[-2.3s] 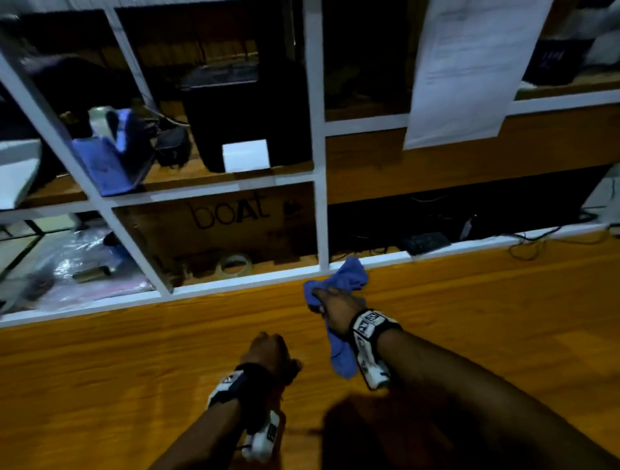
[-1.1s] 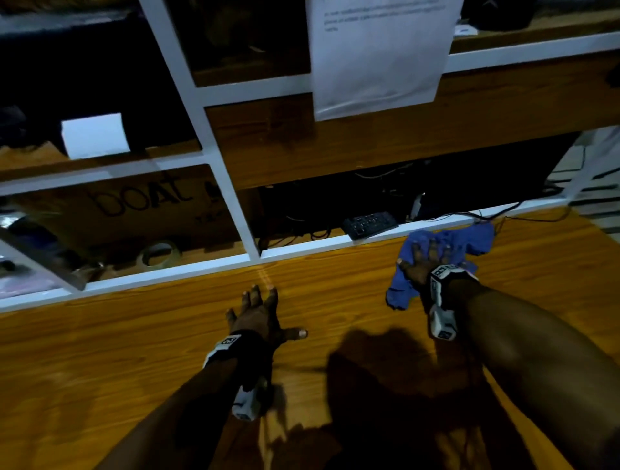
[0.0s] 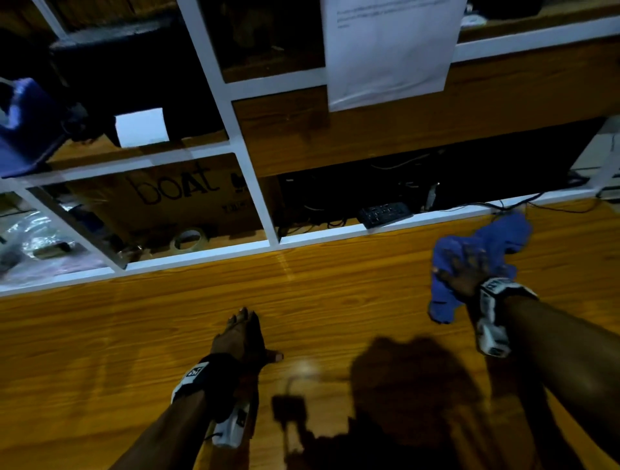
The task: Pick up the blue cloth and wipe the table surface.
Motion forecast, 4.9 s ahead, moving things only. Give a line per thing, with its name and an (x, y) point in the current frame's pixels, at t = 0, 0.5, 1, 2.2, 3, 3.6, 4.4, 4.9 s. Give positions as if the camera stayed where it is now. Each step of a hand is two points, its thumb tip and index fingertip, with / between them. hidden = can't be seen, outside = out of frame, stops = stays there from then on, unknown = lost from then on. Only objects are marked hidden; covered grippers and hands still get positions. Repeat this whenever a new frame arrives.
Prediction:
blue cloth: (475, 260) (358, 301) (413, 355) (505, 385) (333, 448) (614, 421) (469, 247) (581, 220)
left hand: (281, 355)/(250, 310) (268, 427)/(249, 364) (262, 431)/(245, 391) (339, 443)/(293, 417) outside/(282, 461) (399, 426)/(371, 390) (485, 310)/(448, 288) (481, 306)/(444, 282)
right hand: (436, 272)/(452, 251) (320, 324)/(331, 291) (379, 375)/(389, 336) (485, 418)/(466, 362) outside (551, 453)/(545, 401) (453, 266)/(443, 241) (556, 224)/(550, 208)

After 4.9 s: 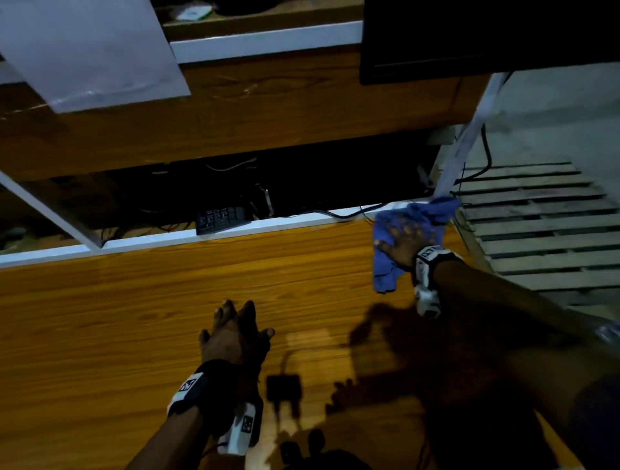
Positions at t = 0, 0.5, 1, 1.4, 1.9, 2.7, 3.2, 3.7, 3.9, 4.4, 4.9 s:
blue cloth: (407, 235) (382, 243) (302, 261) (448, 251) (296, 282) (455, 288) (254, 352) (509, 378) (501, 400) (272, 436) (530, 419)
left hand: (270, 328)/(248, 299) (271, 327)/(251, 301) (269, 328)/(249, 300) (271, 329)/(249, 300) (266, 339)/(243, 309) (264, 360)/(240, 328) outside/(214, 412) outside/(211, 425) outside/(211, 424) outside/(205, 432) (305, 439)/(270, 400)
right hand: (376, 240)/(389, 220) (342, 255)/(353, 230) (269, 282)/(275, 254) (415, 259)/(433, 241) (265, 316)/(263, 282) (424, 276)/(445, 269) (218, 401)/(220, 351) (452, 374)/(472, 340) (449, 395)/(473, 361) outside/(233, 444) (494, 421)/(499, 369)

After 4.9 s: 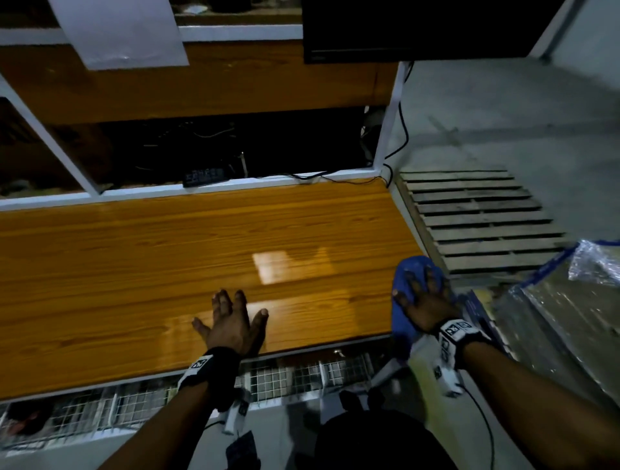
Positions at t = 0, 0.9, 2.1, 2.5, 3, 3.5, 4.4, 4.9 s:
blue cloth: (419, 296) (247, 286) (297, 320) (199, 386) outside outside outside outside
left hand: (263, 309)/(238, 292) (222, 334)/(198, 318) (291, 318)/(291, 284) (188, 375)/(183, 350) outside outside outside outside
right hand: (394, 294)/(405, 272) (227, 323)/(215, 300) (281, 314)/(289, 290) (204, 372)/(192, 354) outside outside outside outside

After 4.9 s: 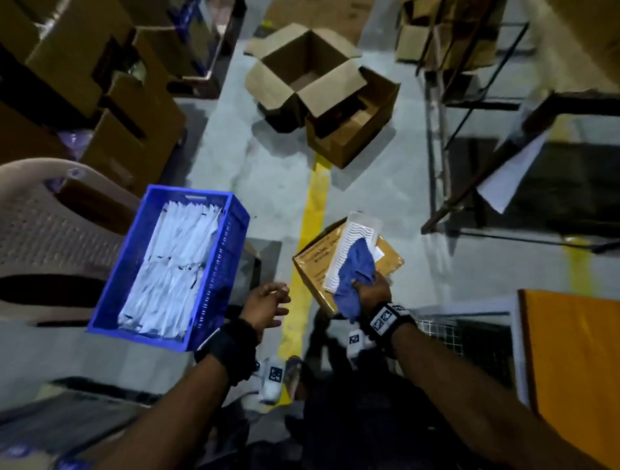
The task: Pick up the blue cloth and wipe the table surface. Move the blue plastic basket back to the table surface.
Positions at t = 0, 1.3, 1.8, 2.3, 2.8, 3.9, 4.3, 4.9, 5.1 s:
blue cloth: (355, 276) (355, 252) stops
blue plastic basket of white packets: (172, 266) (181, 265) (185, 267) (222, 229) (594, 386) outside outside outside outside
left hand: (285, 292)/(289, 290) (129, 238)/(120, 244) (138, 235)/(135, 248) (151, 156)/(164, 172) outside/(533, 152) outside outside outside outside
right hand: (352, 281)/(362, 275) (197, 237)/(234, 251) (210, 227)/(220, 253) (289, 183)/(288, 221) unknown

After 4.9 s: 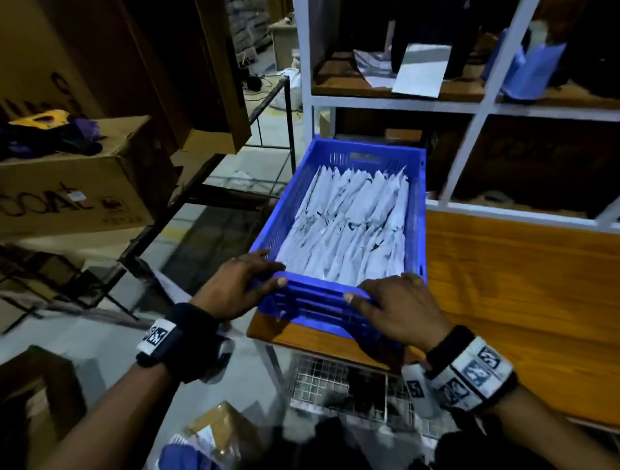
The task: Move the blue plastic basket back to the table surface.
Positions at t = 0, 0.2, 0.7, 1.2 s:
blue plastic basket of white packets: (347, 233) (349, 239) (341, 244) (336, 241)
left hand: (282, 278)/(281, 273) (270, 282)/(272, 275) stops
right hand: (348, 294)/(369, 304) (364, 312)/(374, 309) (367, 305)/(373, 303) (369, 305)/(375, 305)

